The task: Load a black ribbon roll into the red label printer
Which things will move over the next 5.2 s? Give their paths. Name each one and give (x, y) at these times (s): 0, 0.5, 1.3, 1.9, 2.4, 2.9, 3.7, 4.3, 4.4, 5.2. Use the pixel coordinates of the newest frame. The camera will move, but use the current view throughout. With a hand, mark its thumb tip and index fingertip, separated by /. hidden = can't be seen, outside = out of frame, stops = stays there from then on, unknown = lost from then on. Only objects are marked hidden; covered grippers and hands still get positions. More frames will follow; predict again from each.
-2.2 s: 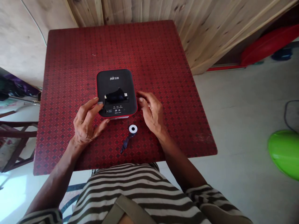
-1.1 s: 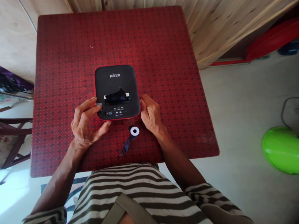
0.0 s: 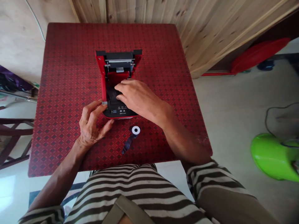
red label printer with black lid: (119, 86) (119, 86) (119, 86) (119, 86) (119, 86) (119, 86) (119, 86) (119, 86) (121, 84) (121, 93)
black ribbon roll with white core: (117, 93) (117, 91) (167, 80) (155, 96) stops
black ribbon roll with white core: (135, 131) (135, 131) (135, 131) (135, 131) (135, 130) (120, 93) (117, 95) (119, 93) (119, 93) hidden
left hand: (113, 120)/(107, 105) (114, 121)/(108, 105) (114, 121)/(107, 105) (115, 120)/(108, 104) (116, 121)/(108, 104) (114, 121)/(108, 105) (114, 122)/(108, 105) (111, 73)/(94, 34) (109, 68)/(102, 44) (121, 122)/(117, 96)
right hand: (117, 95)/(114, 96) (116, 86)/(112, 91) (157, 86)/(166, 79) (152, 104)/(160, 93) (134, 134)/(131, 127) (124, 96)/(117, 92) (124, 93)/(110, 92) (126, 103)/(117, 106) (129, 104)/(120, 106) (128, 107)/(120, 106)

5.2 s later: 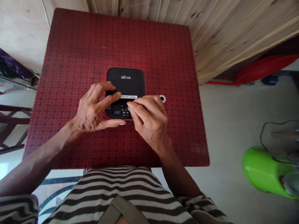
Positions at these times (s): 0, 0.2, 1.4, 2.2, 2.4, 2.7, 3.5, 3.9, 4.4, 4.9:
red label printer with black lid: (126, 93) (125, 93) (126, 94) (126, 94) (126, 94) (126, 94) (127, 84) stops
left hand: (122, 124)/(121, 96) (122, 123)/(122, 96) (114, 122)/(112, 107) (114, 120)/(109, 105) (114, 120)/(110, 105) (116, 122)/(109, 105) (115, 124)/(112, 108) (114, 122)/(112, 109) stops
right hand: (132, 108)/(123, 107) (135, 109)/(129, 99) (135, 127)/(149, 107) (138, 122)/(146, 106) (139, 122)/(145, 107) (139, 121)/(143, 108) (117, 91)/(116, 92) (110, 89)/(115, 89) (118, 88)/(117, 88) (120, 94)/(116, 94)

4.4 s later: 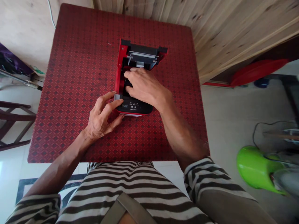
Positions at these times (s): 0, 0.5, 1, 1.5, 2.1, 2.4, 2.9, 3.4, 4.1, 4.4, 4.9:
red label printer with black lid: (137, 78) (137, 78) (137, 78) (137, 78) (137, 78) (137, 78) (137, 78) (137, 78) (136, 80) (135, 88) (133, 89)
black ribbon roll with white core: (168, 94) (168, 94) (168, 94) (168, 94) (165, 95) (193, 88) (131, 84) (131, 88) (134, 83) hidden hidden
black ribbon roll with white core: (129, 84) (131, 86) (160, 106) (133, 132) stops
left hand: (122, 115)/(122, 100) (122, 115)/(122, 100) (122, 115)/(121, 101) (122, 114)/(124, 97) (121, 114)/(122, 98) (124, 115)/(123, 99) (121, 116)/(122, 100) (122, 115)/(122, 100) (132, 55)/(139, 33) (124, 104)/(137, 83) (130, 119)/(135, 89)
right hand: (125, 83)/(124, 83) (127, 88)/(124, 88) (150, 118)/(155, 90) (131, 134)/(130, 127) (159, 101)/(164, 90) (180, 96)/(185, 81) (136, 87)/(128, 88) (138, 86)/(126, 87) (138, 96)/(131, 98) (139, 101)/(132, 98) (142, 105)/(136, 99)

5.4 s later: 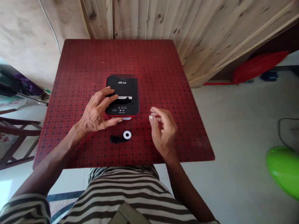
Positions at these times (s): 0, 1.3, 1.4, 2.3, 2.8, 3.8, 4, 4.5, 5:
red label printer with black lid: (122, 96) (121, 98) (121, 98) (123, 99) (123, 100) (122, 89) stops
black ribbon roll with white core: (118, 91) (118, 91) (118, 91) (118, 91) (118, 91) (118, 91) (118, 91) (115, 91) (151, 96)
left hand: (120, 121)/(119, 97) (122, 121)/(106, 97) (122, 122)/(106, 97) (121, 126)/(104, 97) (114, 121)/(108, 106) (116, 120)/(109, 104) stops
right hand: (151, 117)/(150, 110) (142, 117)/(133, 110) (142, 117)/(133, 110) (144, 117)/(134, 115) (143, 116)/(138, 123) (143, 101)/(136, 94) (124, 93)/(120, 97) (122, 96)/(121, 96) (148, 102)/(152, 96)

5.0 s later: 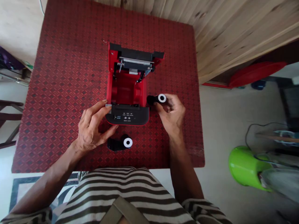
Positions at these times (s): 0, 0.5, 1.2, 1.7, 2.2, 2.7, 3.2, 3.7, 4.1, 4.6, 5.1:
red label printer with black lid: (130, 86) (130, 86) (130, 86) (130, 86) (130, 86) (130, 86) (129, 94) (127, 97) (128, 90) stops
black ribbon roll with white core: (127, 142) (127, 142) (133, 96) (123, 94) (123, 96) (124, 97) hidden hidden hidden hidden hidden
left hand: (116, 124)/(111, 108) (118, 124)/(109, 106) (116, 126)/(111, 108) (115, 126)/(110, 110) (115, 126)/(111, 110) (107, 73)/(98, 35) (120, 116)/(126, 92) (123, 133)/(127, 99) (118, 126)/(110, 102) (112, 124)/(110, 110) (113, 124)/(109, 109)
right hand: (154, 104)/(159, 98) (149, 134)/(150, 131) (136, 102)/(127, 93) (128, 95)/(124, 93) (123, 97)/(118, 95) (125, 109)/(123, 108) (133, 112)/(125, 112) (136, 118)/(134, 109) (140, 133)/(146, 116) (133, 129)/(140, 114) (135, 129)/(140, 115)

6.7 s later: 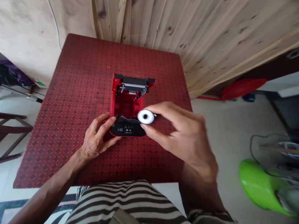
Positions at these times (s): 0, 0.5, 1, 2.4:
black ribbon roll with white core: (156, 113) (156, 113) (154, 113) (124, 108)
black ribbon roll with white core: (146, 117) (147, 146) stops
right hand: (146, 121)/(143, 115) (145, 151)/(144, 142) (152, 117)/(153, 108) (128, 107)/(124, 111)

